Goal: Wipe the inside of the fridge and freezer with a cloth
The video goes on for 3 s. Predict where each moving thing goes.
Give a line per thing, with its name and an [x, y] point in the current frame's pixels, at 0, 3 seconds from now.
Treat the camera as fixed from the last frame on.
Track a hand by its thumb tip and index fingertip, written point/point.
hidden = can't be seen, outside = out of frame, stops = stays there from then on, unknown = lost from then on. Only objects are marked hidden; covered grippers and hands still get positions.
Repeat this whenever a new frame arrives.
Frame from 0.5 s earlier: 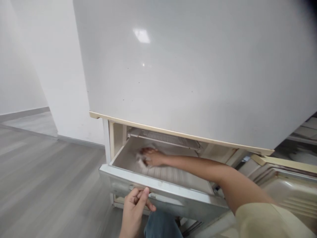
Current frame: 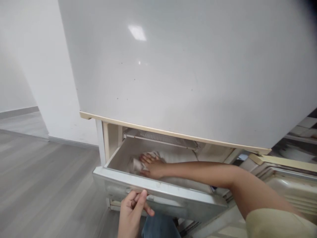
white cleaning cloth: [143, 163] [122, 154]
translucent plastic freezer drawer: [158, 184] [132, 165]
left hand: [146, 189]/[150, 197] [101, 170]/[107, 163]
right hand: [141, 171]/[139, 159] [123, 153]/[121, 155]

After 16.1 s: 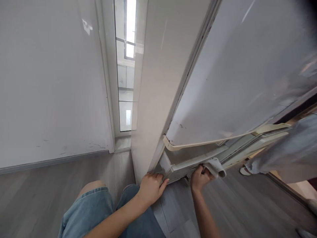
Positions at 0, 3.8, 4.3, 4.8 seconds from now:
white cleaning cloth: [214, 167] [178, 156] [203, 149] [171, 156]
translucent plastic freezer drawer: [191, 165] [179, 159] stops
left hand: [167, 180]/[163, 182] [149, 209]/[154, 206] stops
right hand: [202, 165]/[201, 163] [172, 155]/[168, 150] [209, 143]/[203, 137] [172, 151]/[175, 145]

